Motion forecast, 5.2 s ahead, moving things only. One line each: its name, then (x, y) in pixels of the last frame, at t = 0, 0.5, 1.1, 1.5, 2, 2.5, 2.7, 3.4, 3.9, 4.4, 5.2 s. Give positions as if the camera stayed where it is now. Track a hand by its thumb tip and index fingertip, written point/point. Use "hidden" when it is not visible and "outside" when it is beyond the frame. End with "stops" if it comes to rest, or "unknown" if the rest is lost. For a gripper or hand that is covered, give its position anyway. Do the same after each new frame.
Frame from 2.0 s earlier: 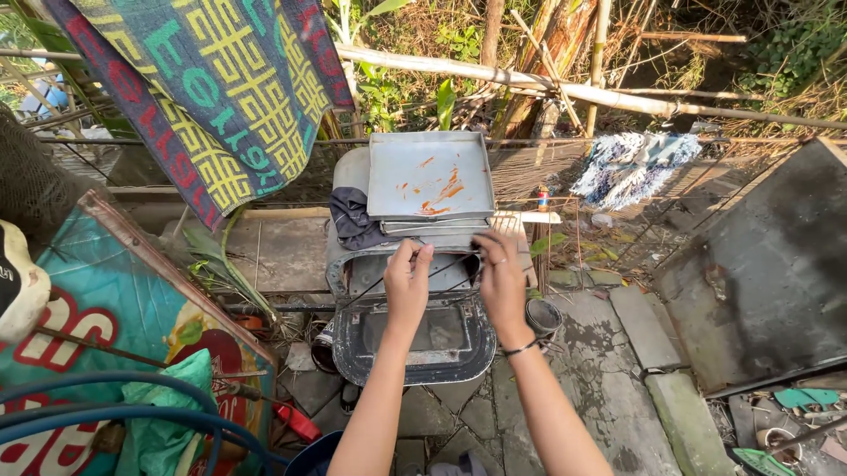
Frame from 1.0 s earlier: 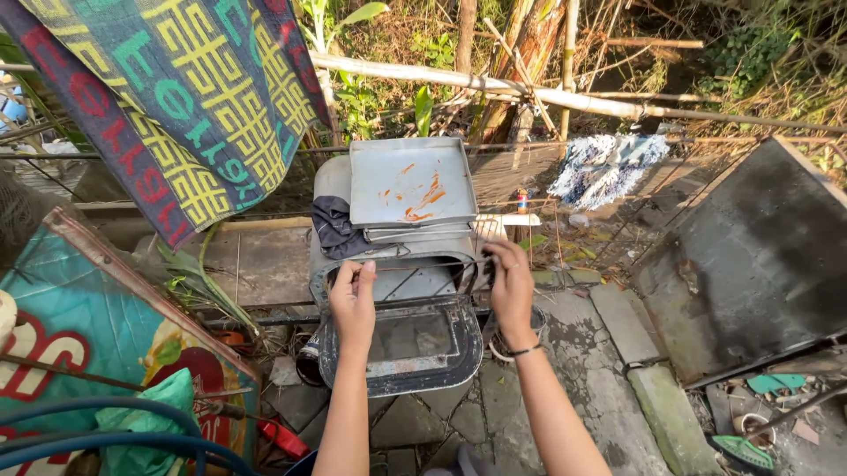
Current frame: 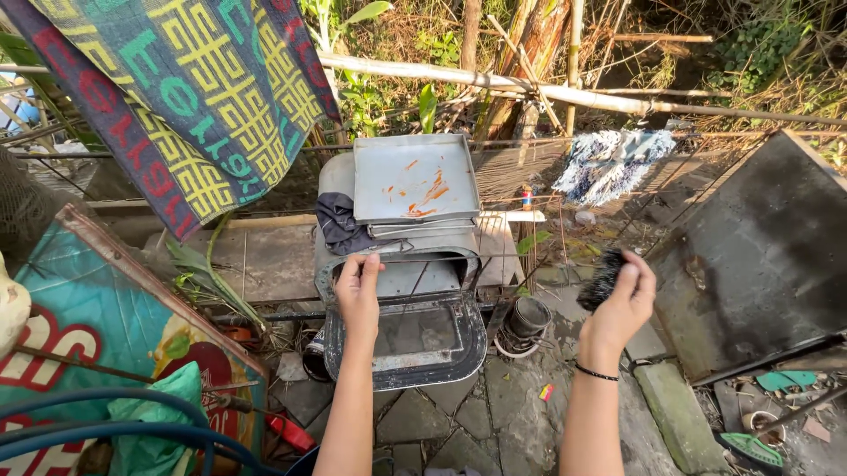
thin metal wire oven rack: (457, 258) (441, 300) (463, 302) (456, 299) (453, 306) (458, 292) (462, 292) (466, 288) (467, 289) (470, 296) (472, 295)
dark steel wool scrubber: (601, 282) (435, 287) (429, 284) (451, 282) (455, 294) (401, 322) (416, 309) (463, 268) (460, 266) (461, 277) (452, 279)
left hand: (372, 255)/(379, 266) (401, 232)/(382, 245) (393, 245)/(383, 258) (368, 258)/(381, 247) (350, 268)/(372, 255) (363, 265)/(385, 253) (370, 261)/(389, 248) (367, 262)/(383, 251) (362, 270)/(379, 258) (368, 275)/(385, 263) (374, 279)/(390, 266)
right hand: (642, 269)/(635, 258) (434, 289)/(425, 267) (419, 293)/(413, 284) (438, 288)/(435, 280) (457, 306)/(453, 270) (397, 327)/(379, 299) (428, 307)/(411, 283) (473, 278)/(451, 256) (482, 281)/(453, 256) (473, 298)/(451, 272) (469, 304)/(448, 276)

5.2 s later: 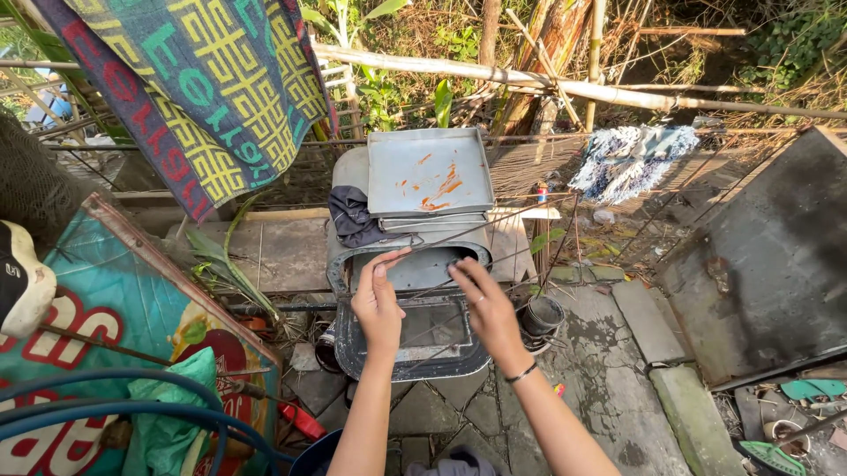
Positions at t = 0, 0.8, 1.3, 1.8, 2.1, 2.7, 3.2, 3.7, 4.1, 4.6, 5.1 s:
thin metal wire oven rack: (476, 284) (408, 279) (371, 291) (369, 279) (364, 260) (416, 274) (422, 276) (420, 286) (427, 292) (438, 286) (451, 287)
dark steel wool scrubber: (458, 268) (517, 249) (442, 311) (397, 294) (393, 281) (439, 256) (391, 290) (388, 299) (423, 271) (510, 247) (538, 251)
left hand: (379, 265)/(396, 253) (390, 209)/(402, 212) (351, 231)/(323, 208) (389, 348)/(345, 290) (331, 352)/(333, 333) (327, 291)/(353, 268) (350, 269)/(358, 237) (348, 272)/(373, 250) (345, 269)/(371, 250) (355, 269)/(380, 249) (351, 252)/(378, 235)
right hand: (474, 294)/(454, 265) (516, 254)/(494, 237) (414, 300)/(410, 293) (380, 269)/(374, 255) (375, 251)/(367, 237) (437, 225)/(430, 211) (386, 318)/(398, 249) (396, 314)/(382, 287) (436, 289)/(422, 264) (505, 257)/(501, 235) (538, 246)/(554, 228)

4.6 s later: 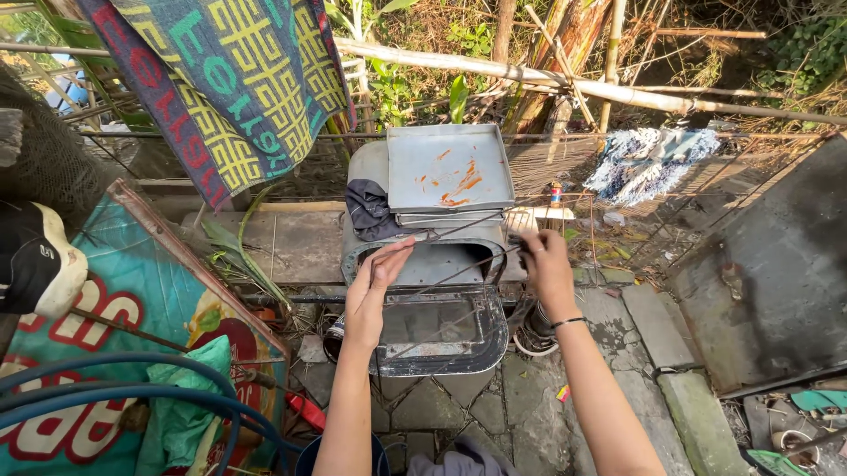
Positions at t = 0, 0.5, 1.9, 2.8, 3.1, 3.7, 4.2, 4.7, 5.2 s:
thin metal wire oven rack: (461, 284) (470, 285) (468, 257) (495, 262) (495, 281) (482, 283) (477, 281) (482, 271) (483, 256)
dark steel wool scrubber: (527, 247) (555, 251) (474, 297) (489, 301) (486, 303) (548, 245) (482, 279) (510, 238) (490, 232)
left hand: (379, 265)/(402, 246) (376, 248)/(400, 232) (392, 199)/(403, 179) (481, 295)/(467, 282) (443, 286)/(450, 287) (444, 263)/(444, 255) (441, 258)/(443, 251) (451, 244)/(454, 249) (446, 236)/(449, 245)
right hand: (522, 256)/(518, 234) (556, 246)/(572, 228) (474, 297)/(473, 279) (491, 284)/(494, 274) (488, 285)/(494, 273) (539, 242)/(553, 218) (472, 278)/(472, 253) (499, 245)/(512, 213) (495, 255)/(474, 223)

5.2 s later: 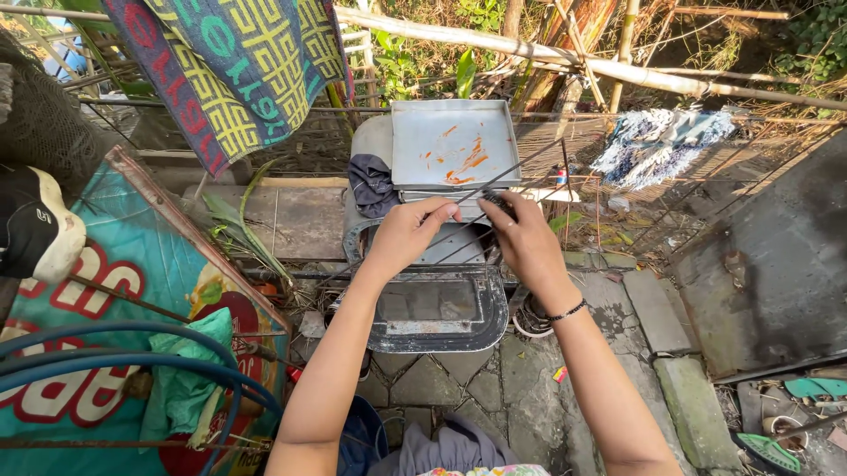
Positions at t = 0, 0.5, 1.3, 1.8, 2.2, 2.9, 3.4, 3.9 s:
thin metal wire oven rack: (490, 231) (482, 208) (462, 259) (438, 278) (445, 265) (607, 276) (634, 289) (558, 263)
dark steel wool scrubber: (498, 206) (413, 286) (571, 214) (533, 286) (542, 292) (628, 290) (634, 241) (583, 263)
left hand: (453, 209)/(455, 219) (450, 185)/(457, 197) (440, 223)/(442, 234) (456, 227)/(439, 237) (469, 202)/(456, 212) (571, 284)/(568, 264) (563, 317)/(568, 299) (503, 243)/(507, 237)
right hand: (502, 230)/(482, 196) (417, 312)/(398, 296) (568, 219)/(575, 193) (555, 268)/(527, 265) (567, 278)/(538, 269) (662, 262)/(626, 251) (623, 240)/(667, 204) (573, 269)/(594, 232)

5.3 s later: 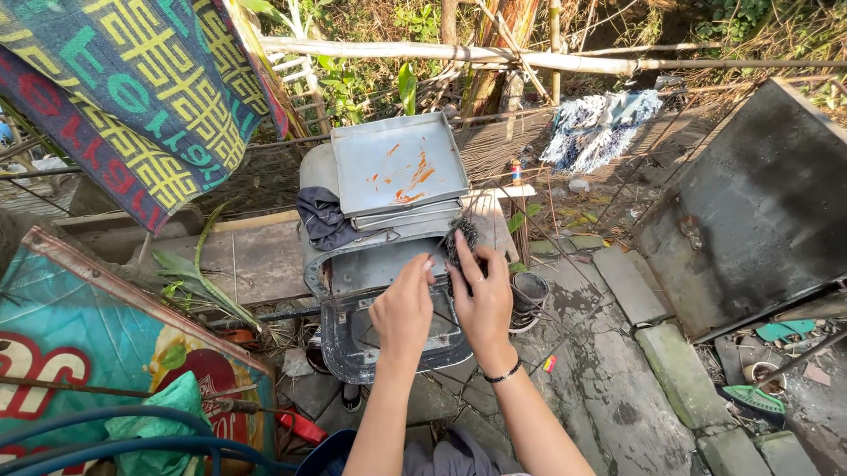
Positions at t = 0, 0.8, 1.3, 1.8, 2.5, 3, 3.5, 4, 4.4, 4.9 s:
thin metal wire oven rack: (470, 271) (442, 254) (417, 256) (430, 257) (463, 268) (491, 254) (563, 247) (599, 223) (557, 201) (525, 204)
dark steel wool scrubber: (462, 242) (472, 268) (481, 266) (467, 261) (457, 270) (593, 328) (655, 355) (695, 337) (622, 263) (573, 273)
left hand: (425, 269)/(428, 257) (388, 268)/(393, 258) (351, 276)/(358, 267) (374, 277)/(380, 269) (423, 283)/(423, 274) (401, 228)/(407, 223) (473, 182)/(480, 184) (545, 174)/(528, 155) (584, 277)/(581, 262) (530, 270)/(538, 266)
right hand: (452, 267)/(462, 234) (477, 281)/(478, 252) (487, 279)/(485, 250) (462, 271)/(469, 245) (452, 277)/(464, 251) (599, 306)/(599, 292) (648, 328)/(645, 330) (707, 306)/(698, 304) (635, 238)/(631, 237) (586, 251)/(582, 252)

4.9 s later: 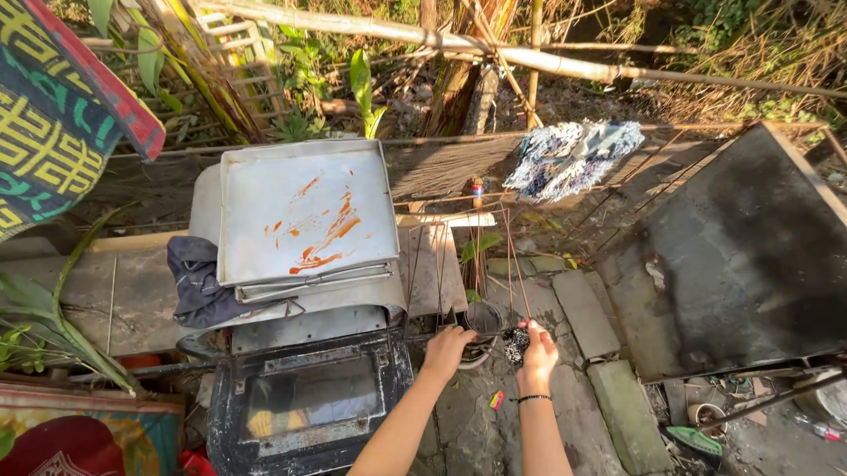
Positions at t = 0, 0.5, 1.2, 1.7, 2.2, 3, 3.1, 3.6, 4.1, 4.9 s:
dark steel wool scrubber: (516, 346) (512, 350) (518, 354) (384, 370) (358, 282) (367, 280) (360, 300) (216, 313) (186, 311) (301, 343)
dark grey cloth: (201, 282) (201, 282) (201, 282) (201, 282) (201, 282) (202, 274) (202, 276) (133, 284) (157, 280) (129, 267)
left hand: (466, 343)/(475, 339) (461, 338)/(458, 336) (389, 371)/(388, 354) (261, 376)/(245, 357) (241, 296)/(219, 267) (230, 308)/(212, 297) (221, 309)/(207, 299) (84, 269)/(83, 268) (139, 276)/(135, 280) (180, 335)/(171, 326)
right hand: (534, 321)/(528, 321) (518, 326)/(519, 327) (510, 342)/(524, 331) (371, 368)/(379, 350) (348, 277)/(357, 239) (352, 276)/(366, 245) (342, 284)/(358, 246) (195, 318)/(194, 270) (165, 318)/(169, 292) (292, 325)/(295, 318)

